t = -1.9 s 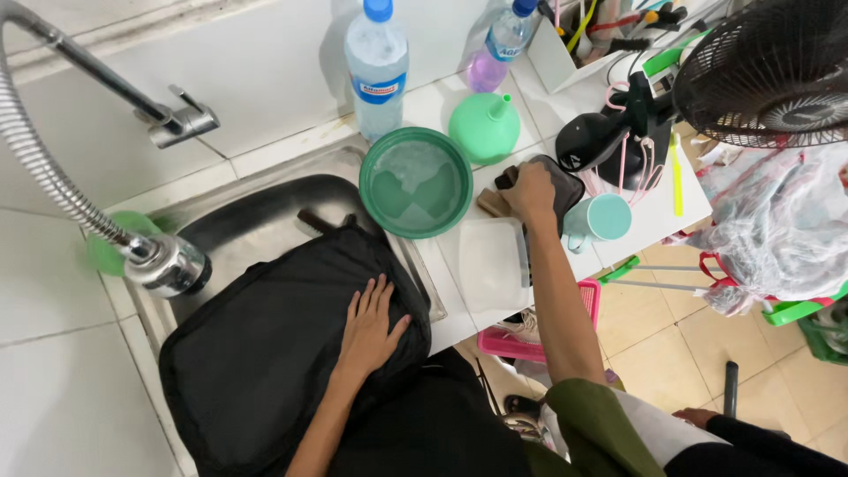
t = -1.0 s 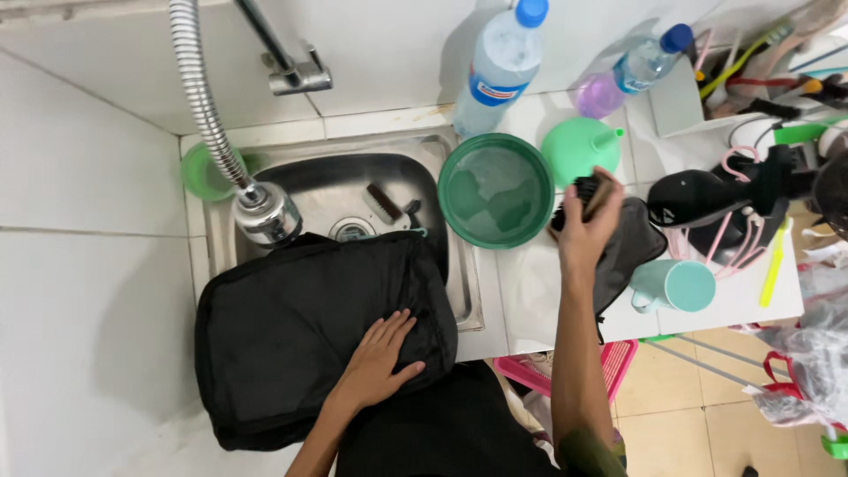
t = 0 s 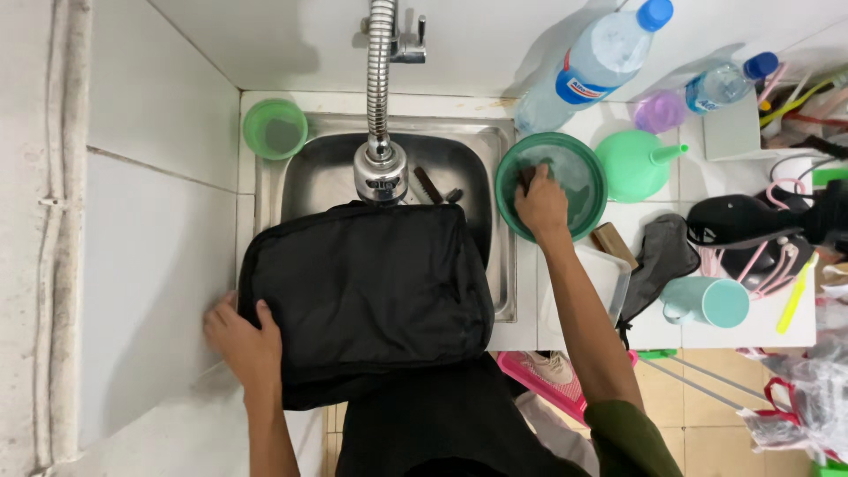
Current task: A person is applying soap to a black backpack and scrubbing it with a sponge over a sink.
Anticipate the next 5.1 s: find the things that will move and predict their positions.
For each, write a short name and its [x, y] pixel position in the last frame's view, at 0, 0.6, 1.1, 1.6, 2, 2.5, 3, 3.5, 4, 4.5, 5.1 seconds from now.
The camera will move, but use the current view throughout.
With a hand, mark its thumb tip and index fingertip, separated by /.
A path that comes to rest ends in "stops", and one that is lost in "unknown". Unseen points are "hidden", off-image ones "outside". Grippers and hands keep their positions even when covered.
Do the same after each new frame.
brown scrub brush with black bristles: [529, 179] [531, 176] [444, 215] [364, 295] [446, 284] [296, 344] [272, 307] [255, 287] [245, 334] [331, 329] [441, 290]
left hand: [260, 310]/[235, 302] [303, 299]/[285, 286] [249, 309]/[258, 309] [249, 309]/[269, 302] [249, 313]/[270, 319] [243, 312]/[257, 319] [244, 306]/[256, 302] [234, 314]/[237, 306] [236, 321]/[243, 304] [241, 322]/[262, 311] [239, 319]/[262, 313]
right hand: [520, 190]/[538, 179] [519, 193]/[530, 164] [436, 216]/[451, 197] [361, 301]/[369, 279] [437, 295]/[444, 273] [295, 363]/[283, 344] [263, 320]/[257, 301] [244, 299]/[246, 283] [235, 352]/[232, 337] [332, 347]/[328, 339] [437, 306]/[440, 287]

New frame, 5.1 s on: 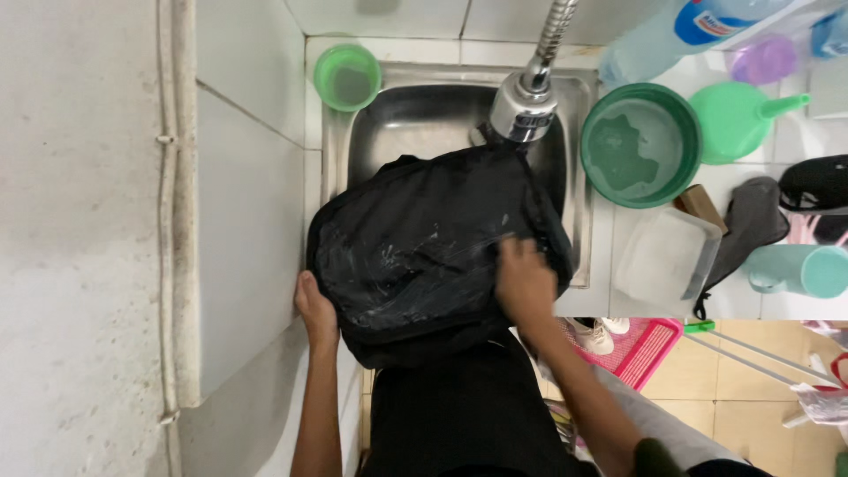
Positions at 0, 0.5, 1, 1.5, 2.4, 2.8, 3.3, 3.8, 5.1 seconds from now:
brown scrub brush with black bristles: [510, 252] [497, 262] [618, 138] [532, 162] [466, 175] [409, 186] [336, 211] [329, 223] [296, 255]
left hand: [305, 275]/[324, 270] [306, 279]/[314, 271] [312, 269]/[332, 281] [319, 265]/[322, 269] [318, 271]/[329, 279] [322, 259]/[330, 269] [310, 237]/[325, 255] [311, 245]/[328, 259] [311, 253]/[325, 262]
right hand: [506, 268]/[509, 249] [498, 281]/[486, 266] [605, 160]/[628, 125] [527, 166]/[533, 146] [453, 182]/[461, 162] [399, 196]/[404, 178] [325, 219]/[322, 203] [324, 234]/[316, 218] [291, 266]/[282, 247]

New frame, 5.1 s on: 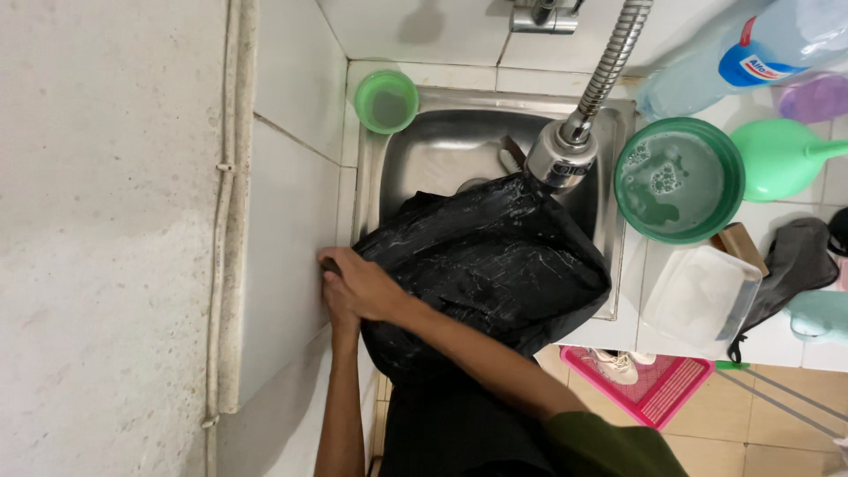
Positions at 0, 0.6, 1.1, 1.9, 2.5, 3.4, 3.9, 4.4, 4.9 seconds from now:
brown scrub brush with black bristles: [331, 266] [357, 301] [409, 342] [400, 248] [538, 241] [589, 256] [528, 285] [504, 252] [477, 284]
left hand: [344, 265]/[357, 273] [333, 273]/[335, 270] [338, 278]/[341, 278] [348, 280]/[345, 298] [484, 278]/[471, 244] [464, 287]/[446, 257] [452, 283]/[441, 257] [452, 291]/[442, 261] [448, 290]/[438, 262]
right hand: [326, 277]/[318, 258] [347, 317]/[353, 300] [402, 362]/[403, 347] [391, 260]/[387, 242] [530, 261]/[528, 244] [583, 271]/[584, 249] [525, 297]/[523, 286] [502, 265]/[505, 248] [472, 302]/[467, 281]

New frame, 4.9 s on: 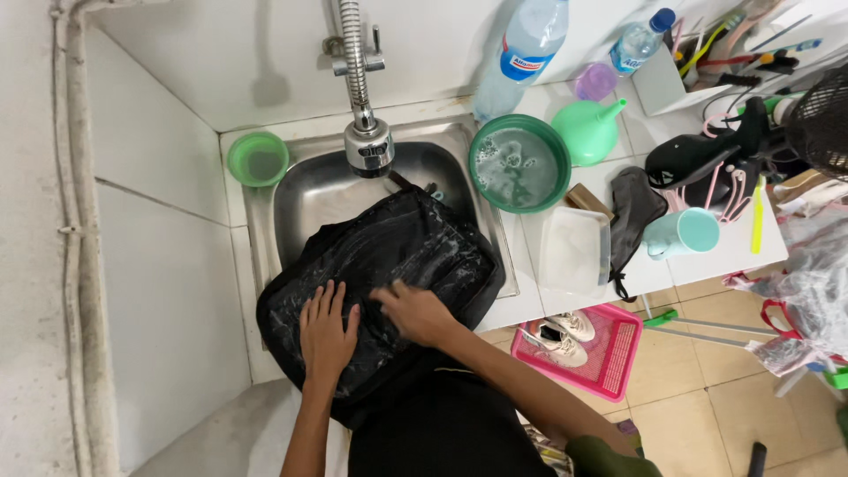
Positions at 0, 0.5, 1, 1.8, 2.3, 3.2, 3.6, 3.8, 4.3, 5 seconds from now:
brown scrub brush with black bristles: [386, 299] [422, 318] [416, 350] [472, 282] [438, 317] [362, 377] [309, 371] [318, 384] [336, 348] [258, 349]
left hand: [360, 313]/[346, 290] [361, 311]/[347, 289] [362, 310]/[348, 289] [339, 323]/[308, 301] [346, 398]/[344, 416] [334, 412]/[341, 411] [335, 411]/[339, 409] [334, 413]/[342, 415] [316, 404]/[307, 422] [289, 403]/[307, 413]
right hand: [385, 318]/[377, 300] [422, 345]/[412, 322] [426, 373]/[407, 358] [479, 301]/[461, 287] [448, 340]/[433, 322] [377, 401]/[360, 384] [306, 399]/[309, 368] [315, 413]/[327, 378] [324, 366]/[342, 336] [249, 365]/[256, 343]

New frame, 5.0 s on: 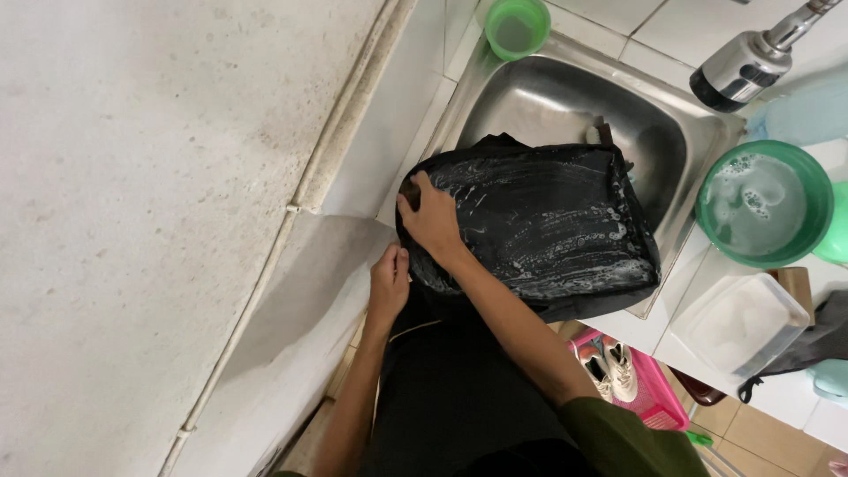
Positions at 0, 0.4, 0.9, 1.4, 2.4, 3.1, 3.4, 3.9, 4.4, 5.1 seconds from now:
brown scrub brush with black bristles: [412, 195] [418, 229] [432, 208] [445, 235] [620, 246] [601, 227] [647, 257] [744, 200] [623, 209] [638, 204]
left hand: [401, 256]/[407, 274] [399, 258]/[407, 276] [392, 264]/[399, 283] [394, 262]/[399, 281] [403, 258]/[404, 277] [510, 245]/[509, 208] [575, 263]/[572, 212] [578, 279]/[581, 239] [538, 249]/[528, 212] [536, 248]/[524, 209]
right hand: [399, 202]/[412, 189] [406, 240]/[411, 224] [425, 222]/[422, 202] [432, 251]/[437, 229] [603, 263]/[614, 242] [581, 244]/[594, 223] [627, 272]/[642, 248] [730, 209]/[760, 203] [604, 214]/[624, 205] [626, 210]/[649, 186]

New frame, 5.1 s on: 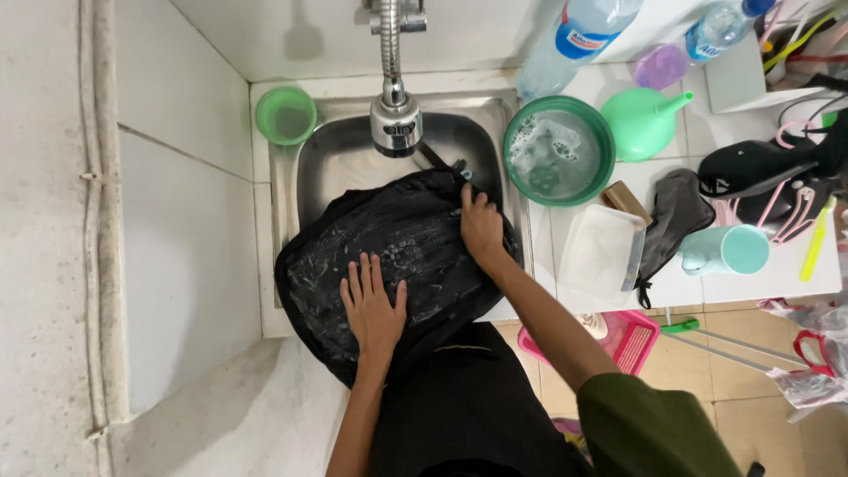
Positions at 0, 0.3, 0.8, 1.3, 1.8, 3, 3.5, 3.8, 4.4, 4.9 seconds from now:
brown scrub brush with black bristles: [472, 201] [483, 238] [479, 224] [467, 214] [392, 236] [427, 205] [313, 271] [368, 222] [303, 274] [272, 256]
left hand: [405, 287]/[376, 261] [405, 290]/[377, 262] [403, 289]/[376, 262] [401, 292]/[374, 265] [398, 291]/[358, 265] [340, 300]/[327, 289] [288, 313]/[277, 317] [279, 305]/[285, 315] [291, 296]/[292, 311] [272, 313]/[289, 325]
right hand: [466, 210]/[470, 183] [482, 250]/[484, 233] [477, 241]/[479, 226] [465, 243]/[467, 214] [392, 255]/[382, 237] [425, 218]/[420, 198] [313, 290]/[301, 272] [363, 234]/[364, 219] [295, 295]/[306, 274] [255, 267]/[270, 252]

